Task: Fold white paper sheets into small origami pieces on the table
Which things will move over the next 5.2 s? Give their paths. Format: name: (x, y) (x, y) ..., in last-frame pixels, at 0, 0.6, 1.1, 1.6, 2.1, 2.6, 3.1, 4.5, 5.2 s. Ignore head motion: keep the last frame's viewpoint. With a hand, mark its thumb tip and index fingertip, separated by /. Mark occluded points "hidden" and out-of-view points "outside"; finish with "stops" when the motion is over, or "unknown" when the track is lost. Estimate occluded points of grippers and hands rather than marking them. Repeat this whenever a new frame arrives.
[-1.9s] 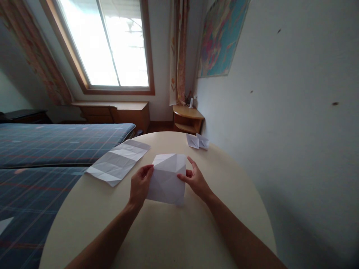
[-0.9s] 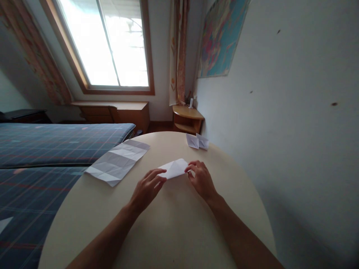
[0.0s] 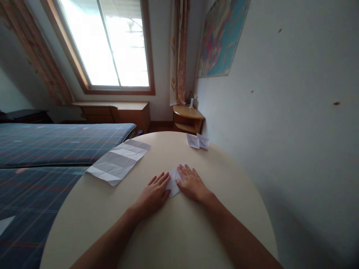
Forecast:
left hand: (169, 190)/(172, 176) (168, 189)/(171, 176) (168, 191)/(170, 176) (168, 190)/(172, 176) (169, 193)/(178, 182) (166, 195)/(182, 188) (169, 192)/(176, 182) (163, 178)/(165, 174) (159, 176)/(160, 171)
right hand: (177, 180)/(177, 168) (173, 181)/(175, 169) (172, 184)/(176, 169) (170, 193)/(174, 172) (183, 182)/(184, 169) (195, 172)/(192, 163) (183, 177)/(181, 167) (170, 193)/(174, 176) (174, 188)/(175, 176)

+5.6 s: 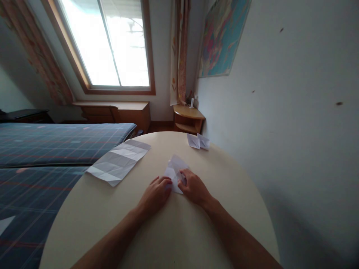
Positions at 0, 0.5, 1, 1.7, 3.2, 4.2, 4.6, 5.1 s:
white folded origami paper: (176, 175) (173, 171) (172, 172) (168, 175) (167, 174) (170, 173) (169, 175) (169, 176)
left hand: (168, 188)/(173, 183) (167, 185)/(168, 179) (161, 183)/(164, 178) (167, 187)/(172, 180) (168, 192)/(175, 181) (169, 192)/(176, 182) (168, 201)/(179, 188) (166, 191)/(171, 188)
right hand: (180, 180)/(176, 170) (181, 178)/(181, 166) (180, 187)/(175, 184) (181, 179)/(178, 168) (181, 175)/(177, 167) (183, 174)/(181, 166) (181, 177)/(176, 172) (181, 178)/(175, 175)

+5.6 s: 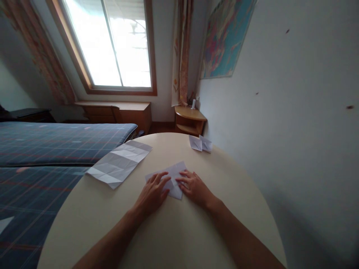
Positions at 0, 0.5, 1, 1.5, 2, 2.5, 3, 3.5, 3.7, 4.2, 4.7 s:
white folded origami paper: (171, 179) (172, 178) (172, 179) (171, 180) (172, 178) (174, 182) (174, 183) (175, 203) (175, 201) (175, 188) (176, 188)
left hand: (166, 189)/(171, 178) (170, 192)/(171, 180) (173, 196)/(173, 176) (158, 182)/(159, 171) (171, 193)/(171, 178) (169, 191)/(173, 179) (172, 197)/(178, 189) (178, 219)/(188, 194) (174, 212)/(185, 190) (170, 191)/(174, 189) (170, 193)/(175, 190)
right hand: (180, 186)/(175, 180) (176, 193)/(177, 177) (175, 198)/(175, 180) (175, 193)/(175, 180) (176, 191)/(175, 179) (180, 191)/(176, 182) (182, 188)/(177, 181) (186, 188)/(178, 184) (186, 188)/(178, 180) (185, 191)/(182, 178) (182, 202)/(178, 186)

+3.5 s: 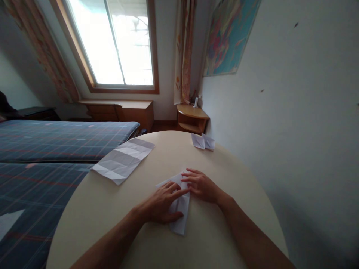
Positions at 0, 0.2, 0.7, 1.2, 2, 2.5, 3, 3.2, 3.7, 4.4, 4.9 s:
white folded origami paper: (178, 200) (178, 198) (178, 185) (179, 185) (180, 184) (180, 185) (180, 185) (179, 185) (178, 184) (179, 182) (180, 181)
left hand: (181, 216)/(191, 191) (177, 208)/(188, 187) (172, 188)/(177, 186) (173, 190)/(177, 187) (172, 188)/(176, 186) (169, 185)/(176, 179) (170, 187)/(177, 186) (169, 186)/(177, 185) (165, 183)/(173, 183) (170, 190)/(181, 180) (174, 192)/(182, 182)
right hand: (189, 186)/(180, 181) (189, 186)/(181, 177) (188, 188)/(184, 175) (185, 199)/(181, 184) (189, 187)/(184, 185) (189, 181)/(184, 175) (188, 182)/(179, 181) (185, 185)/(177, 183) (186, 190)/(179, 182) (185, 187)/(178, 178) (187, 191)/(180, 184)

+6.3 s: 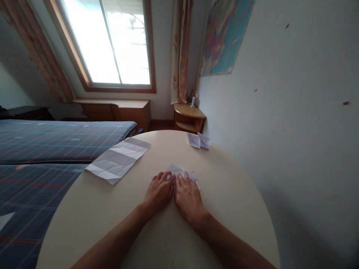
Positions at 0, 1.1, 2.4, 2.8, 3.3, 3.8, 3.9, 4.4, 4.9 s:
left hand: (173, 183)/(177, 176) (175, 196)/(180, 178) (174, 195)/(180, 177) (174, 196)/(180, 178) (173, 197)/(178, 178) (173, 194)/(179, 178) (172, 194)/(178, 178) (172, 195)/(179, 179) (164, 186)/(163, 173)
right hand: (179, 190)/(175, 177) (179, 192)/(178, 176) (178, 190)/(176, 175) (177, 191)/(179, 175) (180, 194)/(188, 178) (178, 189)/(183, 175) (183, 189)/(187, 175) (176, 177)/(180, 167) (179, 179)/(183, 167)

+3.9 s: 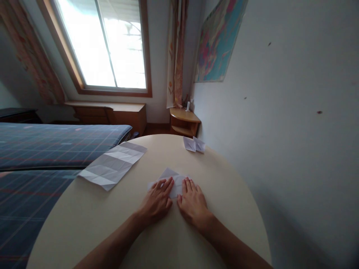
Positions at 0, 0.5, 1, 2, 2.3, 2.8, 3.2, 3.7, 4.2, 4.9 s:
white folded origami paper: (173, 184) (169, 183) (169, 184) (169, 183) (166, 185) (165, 188) (165, 188) (165, 189) (165, 189) (168, 187)
left hand: (168, 198)/(175, 181) (168, 199)/(175, 183) (160, 190)/(159, 178) (170, 199)/(165, 181) (154, 185)/(155, 176) (154, 181)/(156, 182) (153, 180)/(155, 178) (155, 181)/(156, 175) (154, 185)/(157, 176) (169, 195)/(172, 186)
right hand: (179, 193)/(183, 179) (173, 181)/(176, 171) (175, 183)/(179, 171) (175, 183)/(179, 171) (175, 183)/(178, 171) (174, 185)/(175, 173) (174, 185)/(175, 174) (173, 185)/(174, 174) (173, 187)/(174, 175) (176, 185)/(174, 176)

